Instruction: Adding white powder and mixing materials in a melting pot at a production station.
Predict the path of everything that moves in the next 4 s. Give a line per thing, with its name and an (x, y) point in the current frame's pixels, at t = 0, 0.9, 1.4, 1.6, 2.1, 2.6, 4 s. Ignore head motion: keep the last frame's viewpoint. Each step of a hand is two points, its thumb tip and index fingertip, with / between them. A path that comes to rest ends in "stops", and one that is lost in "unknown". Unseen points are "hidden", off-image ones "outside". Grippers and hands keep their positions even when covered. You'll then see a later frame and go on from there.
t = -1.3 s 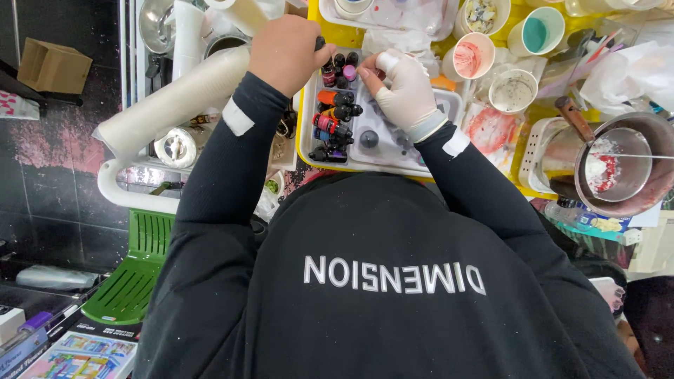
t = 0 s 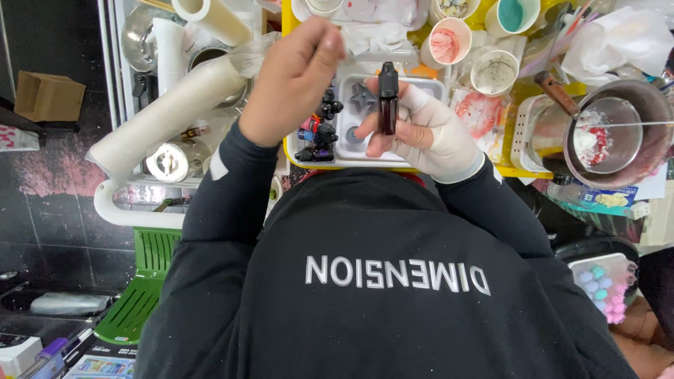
dark red dye bottle with black cap: (388, 100) (393, 104) (391, 103) (390, 102) (384, 103) (364, 106) (287, 64)
magenta dye bottle with black cap: hidden (314, 78) (312, 77) (307, 71) (320, 81) (349, 119) (401, 112)
left hand: (342, 45)/(337, 62) (326, 88)/(317, 75) (319, 88)/(315, 75) (313, 73)/(308, 64) (316, 64)/(310, 69) (354, 99)/(363, 103) (302, 63)/(297, 44)
right hand: (401, 128)/(372, 84) (384, 148)/(381, 87) (380, 142)/(378, 87) (380, 138)/(378, 86) (377, 127)/(375, 86) (354, 148)/(380, 101) (407, 135)/(382, 131)

